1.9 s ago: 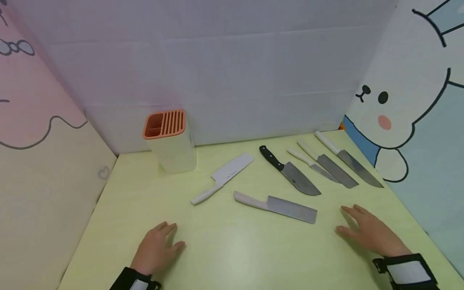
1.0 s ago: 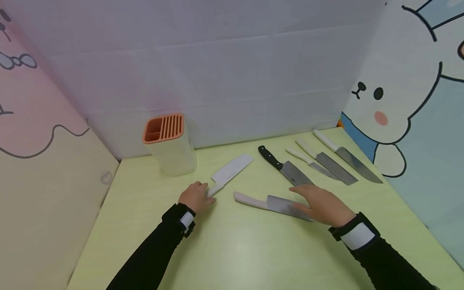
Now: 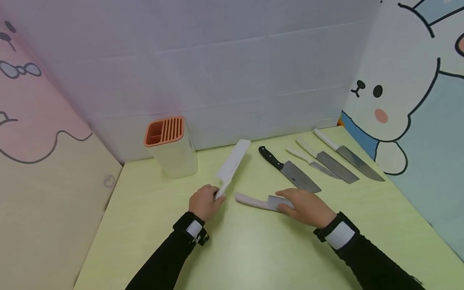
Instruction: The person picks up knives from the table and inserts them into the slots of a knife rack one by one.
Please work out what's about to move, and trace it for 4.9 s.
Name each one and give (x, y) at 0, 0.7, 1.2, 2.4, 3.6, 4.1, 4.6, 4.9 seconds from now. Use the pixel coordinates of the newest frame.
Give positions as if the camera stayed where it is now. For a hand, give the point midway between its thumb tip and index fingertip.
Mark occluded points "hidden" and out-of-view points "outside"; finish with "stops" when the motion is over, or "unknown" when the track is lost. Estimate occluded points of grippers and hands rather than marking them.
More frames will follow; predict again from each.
white-handled cleaver with printed blade: (228, 176) (260, 175) (269, 178) (273, 191) (244, 162) (173, 129) (123, 107) (122, 104)
left hand: (222, 195) (266, 208) (276, 215) (254, 185) (227, 177) (176, 145) (133, 117) (131, 110)
right hand: (276, 201) (260, 181) (265, 188) (278, 193) (287, 182) (302, 206) (306, 211) (307, 212)

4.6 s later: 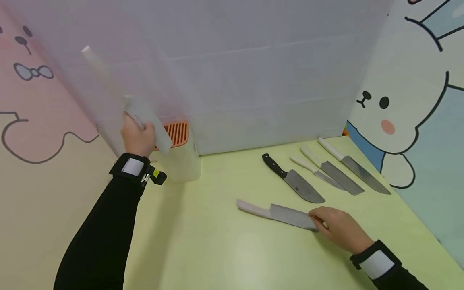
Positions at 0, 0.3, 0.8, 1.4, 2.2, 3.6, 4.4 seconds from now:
white-handled cleaver with printed blade: (130, 105) (129, 102) (136, 107) (152, 118) (160, 126) (171, 133) (171, 133)
left hand: (139, 115) (138, 108) (142, 112) (154, 124) (168, 140) stops

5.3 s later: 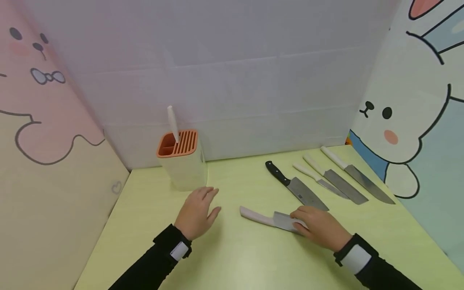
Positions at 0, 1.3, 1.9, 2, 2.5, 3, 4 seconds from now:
cleaver with pale pinkish handle: (281, 222) (261, 217) (260, 203) (261, 197) (269, 179) (267, 179) (257, 190)
left hand: (218, 200) (237, 247) (239, 238) (241, 233) (255, 207) (262, 195) (256, 195)
right hand: (291, 222) (265, 219) (263, 205) (261, 199) (264, 173) (265, 178) (261, 184)

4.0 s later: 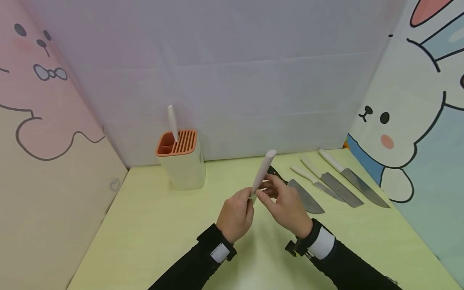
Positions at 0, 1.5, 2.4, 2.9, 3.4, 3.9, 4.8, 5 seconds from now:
cleaver with pale pinkish handle: (254, 191) (184, 135) (164, 110) (160, 107) (162, 109) (165, 113) (173, 129) (174, 132)
left hand: (253, 196) (182, 141) (164, 116) (160, 112) (162, 114) (165, 118) (173, 134) (175, 136)
right hand: (257, 185) (267, 231) stops

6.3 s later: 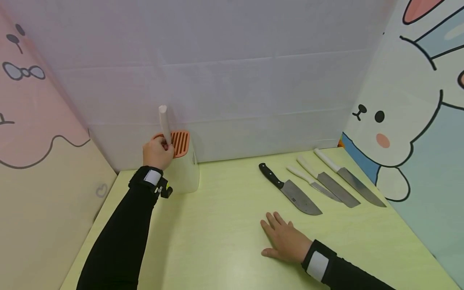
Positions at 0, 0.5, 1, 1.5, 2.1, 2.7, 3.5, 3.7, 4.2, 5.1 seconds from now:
cleaver with pale pinkish handle: (168, 140) (169, 141) (169, 141) (171, 142) (177, 145) stops
black-handled knife: (288, 188) (288, 188) (288, 188) (288, 188) (288, 188) (282, 187) (280, 186) (280, 185) (276, 183) (275, 151)
left hand: (169, 145) (169, 148) (169, 147) (171, 149) (178, 149) (180, 146) (184, 149) stops

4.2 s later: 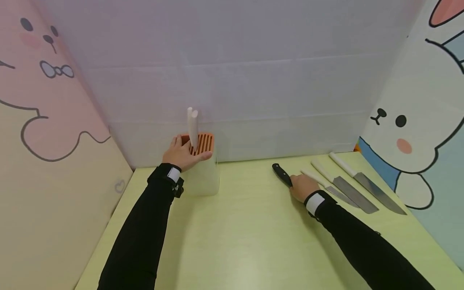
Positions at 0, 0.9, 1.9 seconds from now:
black-handled knife: (291, 185) (292, 153) (291, 123)
right hand: (291, 186) (287, 144) (290, 119)

